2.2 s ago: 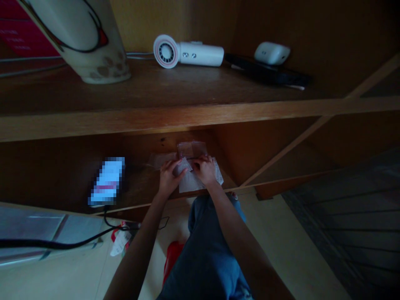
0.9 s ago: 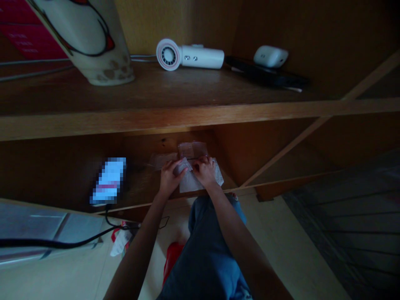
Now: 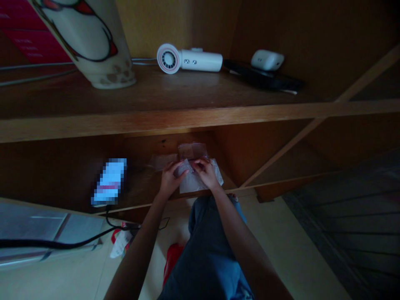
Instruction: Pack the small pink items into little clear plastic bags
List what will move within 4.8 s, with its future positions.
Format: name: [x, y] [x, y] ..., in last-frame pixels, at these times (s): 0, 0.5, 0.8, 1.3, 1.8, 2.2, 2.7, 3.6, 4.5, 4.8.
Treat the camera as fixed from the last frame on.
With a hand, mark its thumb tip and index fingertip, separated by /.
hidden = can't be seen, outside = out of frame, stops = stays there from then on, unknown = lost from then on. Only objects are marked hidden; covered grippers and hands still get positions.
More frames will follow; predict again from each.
right hand: [194, 164]/[192, 165] [193, 169]/[192, 169] [194, 169]/[193, 169] [195, 165]/[192, 165] [192, 168]/[191, 169] [197, 168]/[196, 167] [195, 170]/[195, 170] [195, 172]/[196, 171] [194, 168]/[192, 170] [199, 165]/[197, 165]

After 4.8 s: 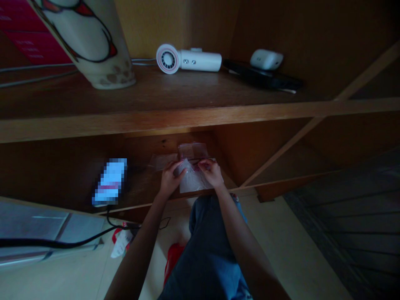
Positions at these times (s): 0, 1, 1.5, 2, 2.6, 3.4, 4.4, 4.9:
right hand: [199, 165]/[197, 165] [196, 167]/[195, 168] [195, 166]/[193, 167] [196, 165]/[194, 166] [196, 170]/[198, 170] [194, 169]/[192, 169] [193, 172]/[192, 169] [193, 173]/[191, 169]

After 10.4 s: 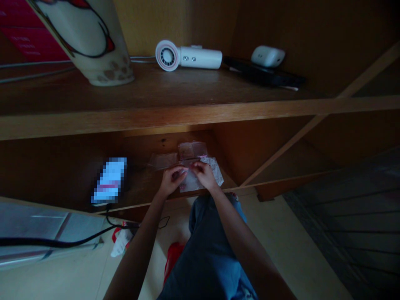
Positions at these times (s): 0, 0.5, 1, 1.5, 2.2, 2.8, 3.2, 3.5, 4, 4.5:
small clear plastic bag: [188, 178] [188, 178] [187, 180] [188, 177] [190, 169] [183, 157] [186, 154] [198, 147] stops
left hand: [186, 173]/[188, 171] [187, 174]/[188, 172] [188, 174]/[188, 174] [185, 172]/[186, 169] [185, 170]/[185, 166] [179, 166]/[177, 160] [184, 169]/[180, 156] [181, 167]/[180, 160] [173, 166]/[172, 160] [175, 166]/[174, 162]
right hand: [191, 167]/[190, 170] [191, 167]/[189, 170] [189, 167]/[189, 171] [190, 166]/[191, 173] [196, 161]/[196, 168] [188, 170]/[195, 159] [194, 163]/[194, 160] [204, 155]/[203, 153] stops

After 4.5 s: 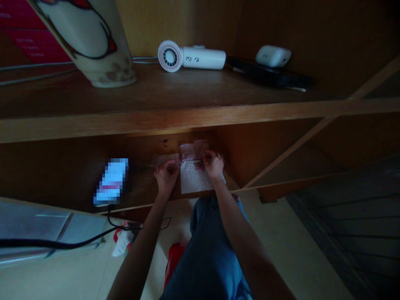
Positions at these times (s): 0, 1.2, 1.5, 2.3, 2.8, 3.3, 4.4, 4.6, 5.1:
small clear plastic bag: [168, 162] [184, 166] [185, 166] [185, 169] stops
left hand: [177, 167]/[175, 163] [187, 175]/[191, 172] [188, 176]/[192, 175] [190, 172]/[187, 160] [194, 178]/[189, 160] [193, 178]/[189, 161] [192, 176]/[189, 163] [192, 175]/[189, 164] [192, 175]/[188, 167]
right hand: [206, 155]/[205, 152] [191, 169]/[191, 166] [192, 170]/[191, 164] [194, 169]/[193, 164] [195, 169]/[194, 164] [196, 169]/[194, 164] [199, 164]/[198, 160] [211, 160]/[211, 156] [209, 169]/[207, 163]

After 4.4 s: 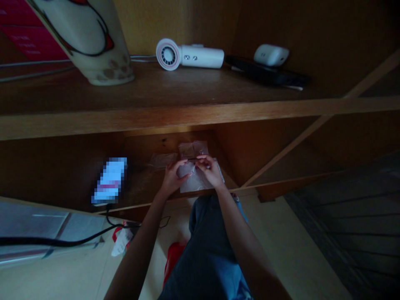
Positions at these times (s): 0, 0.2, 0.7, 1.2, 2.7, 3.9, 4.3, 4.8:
left hand: [190, 175]/[188, 162] [190, 174]/[188, 163] [191, 175]/[187, 166] [191, 175]/[186, 168] [191, 176]/[185, 174] [190, 175]/[189, 168] stops
right hand: [198, 163]/[197, 159] [210, 159]/[210, 155] [208, 168]/[206, 162] [207, 168]/[206, 163] [195, 173]/[194, 165] [210, 166]/[207, 159] [210, 168]/[206, 161] [203, 166]/[203, 161]

